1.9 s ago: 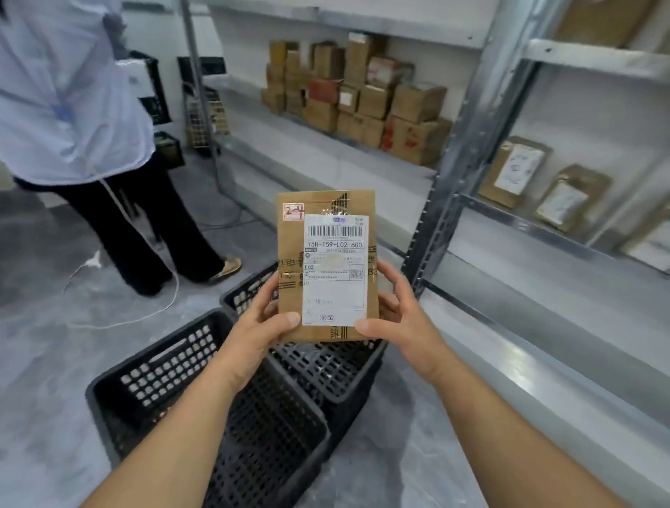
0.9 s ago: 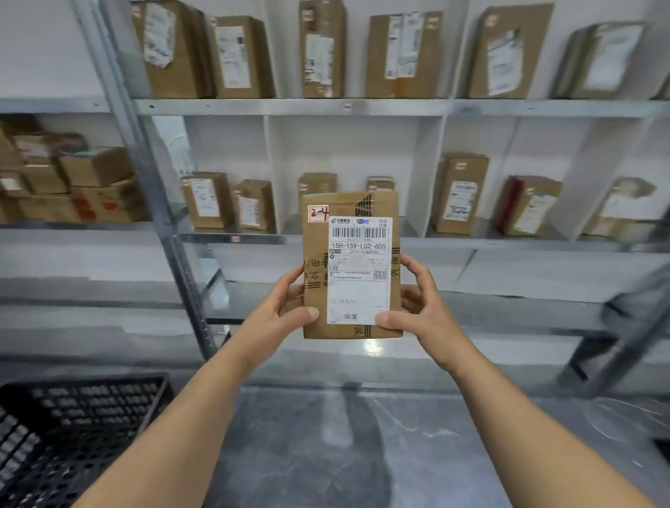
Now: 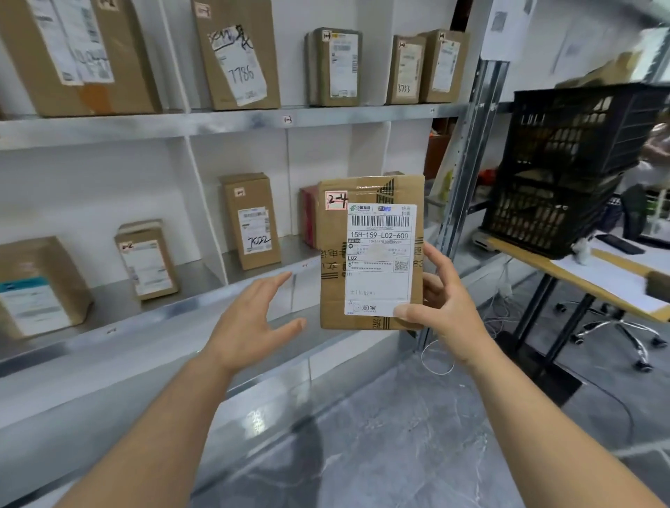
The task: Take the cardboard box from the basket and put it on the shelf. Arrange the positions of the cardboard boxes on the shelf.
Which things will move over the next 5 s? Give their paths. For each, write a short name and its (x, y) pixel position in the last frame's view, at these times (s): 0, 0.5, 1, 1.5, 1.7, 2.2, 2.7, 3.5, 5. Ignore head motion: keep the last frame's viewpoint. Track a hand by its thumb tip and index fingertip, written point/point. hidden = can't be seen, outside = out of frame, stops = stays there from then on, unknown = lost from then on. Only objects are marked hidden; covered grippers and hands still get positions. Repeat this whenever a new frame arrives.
cardboard box with black-printed tape, marked 2-4: (372, 252) (455, 226) (534, 194) (520, 188) (504, 183) (467, 182) (427, 186) (416, 194) (434, 170)
left hand: (304, 316)/(289, 265) (397, 271)/(386, 232) (471, 240)/(457, 211) (467, 227)/(452, 199) (456, 220)/(443, 195) (449, 207)/(438, 191) (435, 199)/(421, 185) (428, 210)/(408, 195) (434, 91)/(424, 88)
right hand: (397, 311)/(416, 242) (473, 267)/(495, 218) (560, 224)/(570, 187) (543, 212)/(547, 179) (527, 203)/(529, 173) (485, 197)/(488, 172) (443, 200)/(441, 179) (435, 211)/(433, 194) (454, 92)/(453, 87)

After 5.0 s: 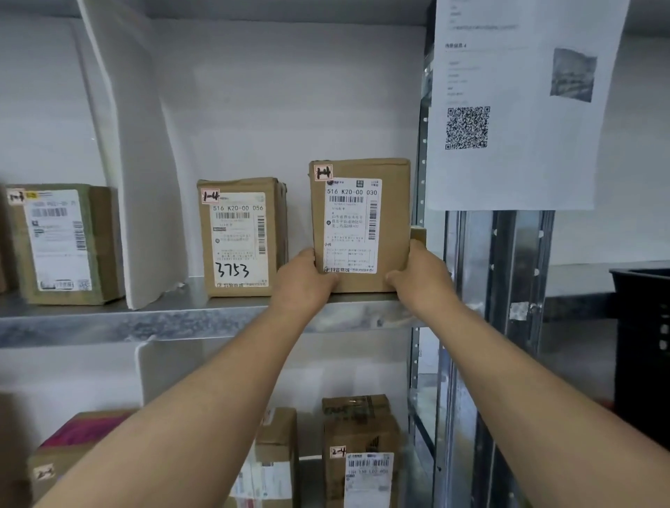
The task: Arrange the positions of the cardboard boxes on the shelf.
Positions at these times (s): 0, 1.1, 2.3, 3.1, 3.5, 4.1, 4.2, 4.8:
green-taped cardboard box marked 1-3: (63, 244) (63, 244) (63, 244) (85, 245) (80, 245) (78, 245) (85, 244) (85, 244)
left hand: (333, 272)/(321, 261) (220, 273)/(187, 237) (172, 287)/(156, 247) (37, 285)/(23, 237) (36, 293)/(29, 245) (8, 288)/outside outside outside
right hand: (397, 273)/(402, 259) (265, 276)/(279, 268) (244, 267)/(267, 232) (70, 287)/(107, 249) (77, 295)/(93, 230) (72, 292)/(103, 229) (46, 284)/(76, 216) outside

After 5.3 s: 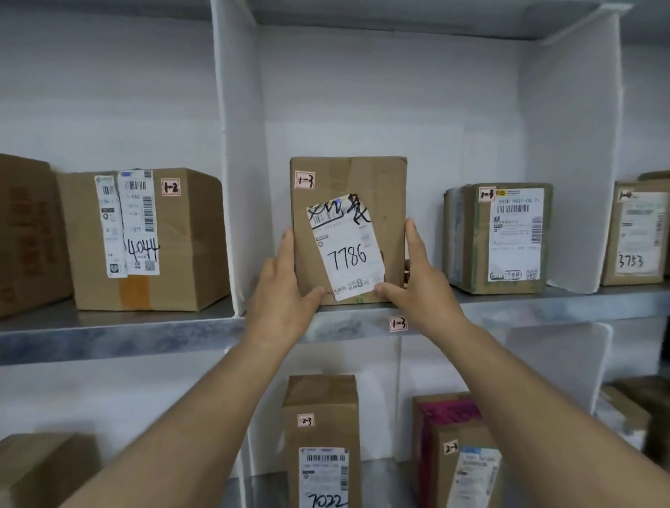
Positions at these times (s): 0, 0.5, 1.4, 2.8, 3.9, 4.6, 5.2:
orange-taped cardboard box marked 4044: (143, 240) (143, 240) (143, 240) (165, 242) (203, 239) stops
tall cardboard box with red print, marked 1-2: (31, 235) (31, 235) (31, 235) (31, 235) (14, 236) (9, 234) outside
left hand: (323, 290)/(286, 223) (320, 293)/(288, 222) (198, 297)/(158, 239) (86, 306)/(63, 232) outside outside outside
right hand: (375, 285)/(411, 215) (379, 288)/(406, 222) (292, 283)/(310, 218) (184, 298)/(213, 227) outside/(20, 255) outside/(2, 256) outside/(13, 260)

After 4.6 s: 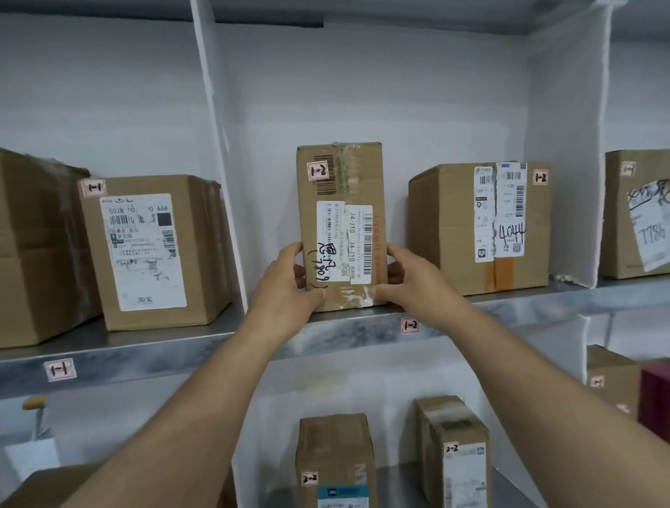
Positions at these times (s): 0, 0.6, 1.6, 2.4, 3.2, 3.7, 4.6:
smaller cardboard box marked 1-1: (155, 252) (155, 252) (151, 252) (175, 250) (143, 252) stops
large cardboard box with slanted label, marked 1-1: (42, 247) (42, 247) (42, 247) (42, 247) (0, 246) (10, 245) outside
left hand: (326, 289)/(307, 239) (330, 292)/(302, 241) (114, 301)/(67, 246) (128, 319)/(119, 269) outside outside outside
right hand: (368, 291)/(369, 244) (368, 294)/(372, 249) (163, 298)/(185, 239) (202, 311)/(211, 293) outside/(49, 287) (31, 327)/(64, 302) outside/(21, 299)

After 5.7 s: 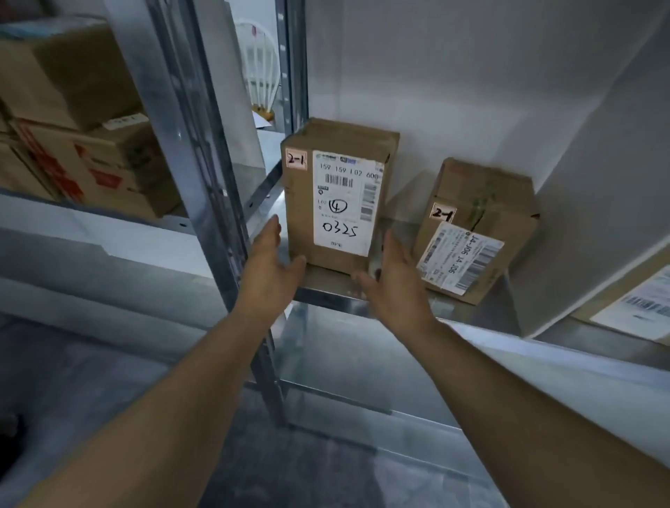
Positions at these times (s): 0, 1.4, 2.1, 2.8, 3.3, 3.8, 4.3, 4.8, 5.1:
cardboard box with blue-striped label, marked 2-2: (633, 299) (633, 299) (633, 299) (633, 299) (633, 299) (633, 299) outside (665, 257) (666, 258)
left hand: (302, 255)/(275, 213) (290, 275)/(269, 237) (420, 276)/(420, 239) (416, 280)/(414, 261) (414, 307)/(398, 268) (636, 391)/(609, 330) (606, 315)/(601, 273) (592, 316)/(595, 296) (589, 322)/(592, 291)
right hand: (353, 268)/(376, 226) (353, 299)/(374, 256) (472, 299)/(496, 254) (473, 294)/(484, 261) (480, 343)/(517, 295) outside outside/(669, 299) (652, 328)/(647, 298) (657, 332)/(656, 302)

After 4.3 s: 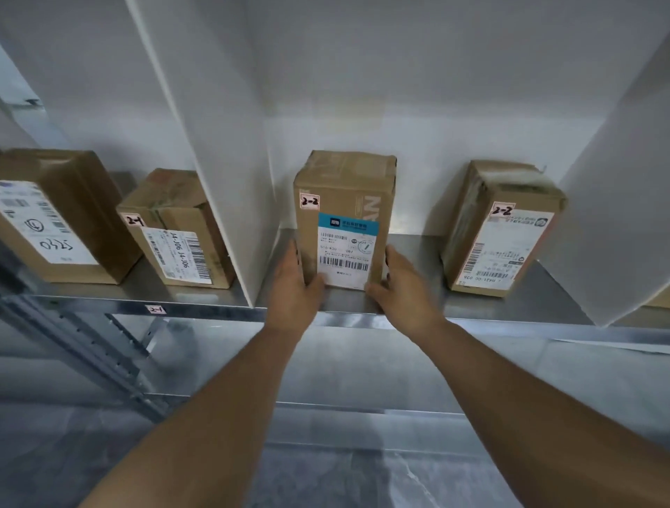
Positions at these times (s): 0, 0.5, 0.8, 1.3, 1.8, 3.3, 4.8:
narrow cardboard box marked 2-2: (501, 229) (501, 229) (501, 229) (501, 229) (485, 228) (520, 236) (520, 236)
left hand: (321, 277)/(314, 242) (313, 280)/(310, 262) (313, 284)/(310, 259) (389, 330)/(377, 295) (470, 279)/(462, 247) (340, 289)/(303, 242) (384, 342)/(362, 302)
right hand: (369, 282)/(369, 255) (365, 281)/(363, 257) (365, 283)/(367, 259) (464, 320)/(476, 299) (502, 282)/(501, 248) (408, 304)/(424, 266) (470, 338)/(477, 290)

